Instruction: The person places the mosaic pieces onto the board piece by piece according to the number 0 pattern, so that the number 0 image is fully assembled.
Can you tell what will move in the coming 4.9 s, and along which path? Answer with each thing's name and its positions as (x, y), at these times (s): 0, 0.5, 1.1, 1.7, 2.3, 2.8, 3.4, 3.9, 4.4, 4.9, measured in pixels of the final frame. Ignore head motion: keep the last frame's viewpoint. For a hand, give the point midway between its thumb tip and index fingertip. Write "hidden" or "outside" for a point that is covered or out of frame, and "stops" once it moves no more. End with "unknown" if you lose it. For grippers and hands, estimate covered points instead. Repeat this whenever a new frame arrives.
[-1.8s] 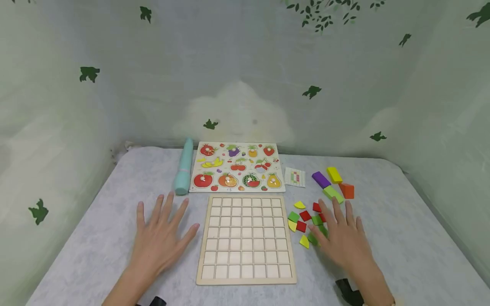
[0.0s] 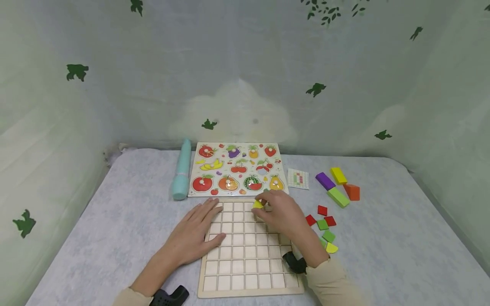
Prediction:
yellow quarter-circle tile: (258, 205) (240, 214) stops
yellow quarter-circle tile: (297, 230) (297, 230) (297, 230) (297, 230) (297, 230) (297, 224) (300, 218) (294, 216) (272, 214) (260, 216)
green square tile: (298, 221) (298, 221) (298, 221) (298, 221) (298, 221) (305, 220) (305, 215) (304, 211) stops
right hand: (247, 208) (230, 217) (229, 217) (254, 214) (287, 222) (291, 224) (290, 220) (282, 220) (261, 217) (253, 219)

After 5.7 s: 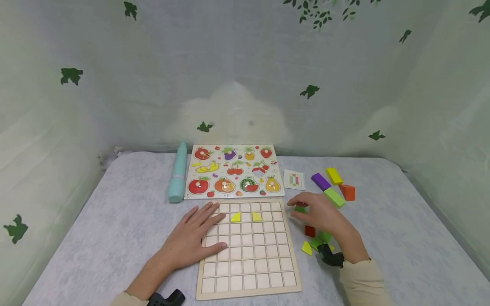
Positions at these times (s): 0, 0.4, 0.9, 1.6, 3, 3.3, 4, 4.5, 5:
red square tile: hidden hidden (318, 210) (288, 205) (245, 217) stops
red square tile: (310, 218) (310, 218) (310, 218) (310, 218) (310, 218) (310, 218) (310, 218) (310, 216) (293, 214)
right hand: (282, 212) (299, 208) (308, 212) (279, 208) (239, 220) (251, 217) (296, 211) (301, 218) (284, 216)

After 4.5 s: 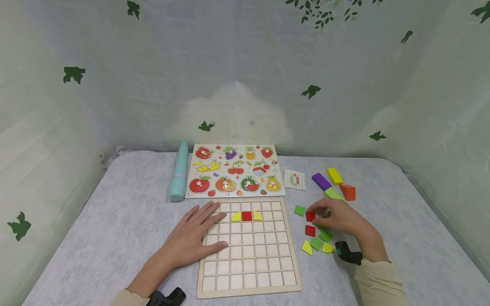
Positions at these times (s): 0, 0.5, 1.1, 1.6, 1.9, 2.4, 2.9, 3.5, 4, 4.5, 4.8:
red square tile: (311, 216) (293, 213) (262, 224) (258, 226) stops
red square tile: (330, 221) (330, 221) (330, 221) (330, 221) (330, 221) (330, 221) (330, 221) (309, 217) (271, 227) (259, 238) (259, 238)
right hand: (302, 217) (285, 216) (255, 226) (253, 229) (264, 223) (297, 225) (321, 224) (301, 219) (264, 230) (252, 241) (259, 237)

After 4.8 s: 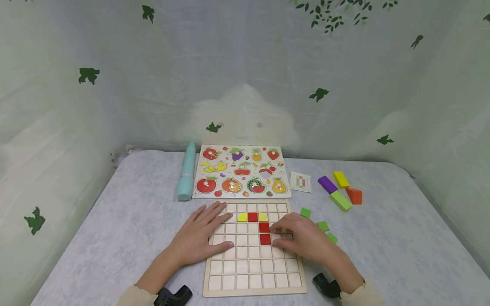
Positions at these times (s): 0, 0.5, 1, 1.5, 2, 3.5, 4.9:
red square tile: (315, 232) (315, 232) (314, 232) (289, 234) (267, 250) stops
yellow quarter-circle tile: (313, 251) (313, 251) (313, 251) (313, 251) hidden (310, 253) (267, 266)
right hand: (265, 238) (295, 230) (303, 233) (279, 236) (257, 253) (301, 254) (261, 266)

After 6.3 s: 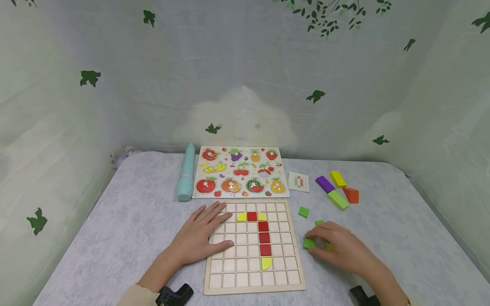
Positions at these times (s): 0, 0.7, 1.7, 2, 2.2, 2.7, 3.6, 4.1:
green square tile: (309, 243) (269, 250) (255, 264) stops
yellow quarter-circle tile: (332, 249) (332, 249) (332, 249) (331, 249) (331, 249) (331, 249) (312, 247) (278, 247)
right hand: (299, 246) (259, 253) (251, 265) (274, 253) (294, 246) (319, 240) (302, 249) (269, 251)

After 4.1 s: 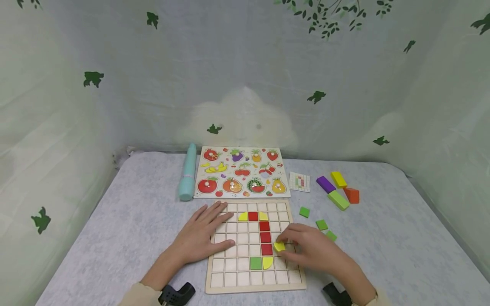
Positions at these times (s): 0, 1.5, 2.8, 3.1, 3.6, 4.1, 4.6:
yellow quarter-circle tile: (279, 247) (244, 263) stops
green square tile: (305, 212) (305, 212) (294, 211) (277, 218) (249, 241) (243, 249) (243, 250)
right hand: (270, 251) (253, 248) (286, 213) (269, 220) (241, 243) (237, 249) (270, 226)

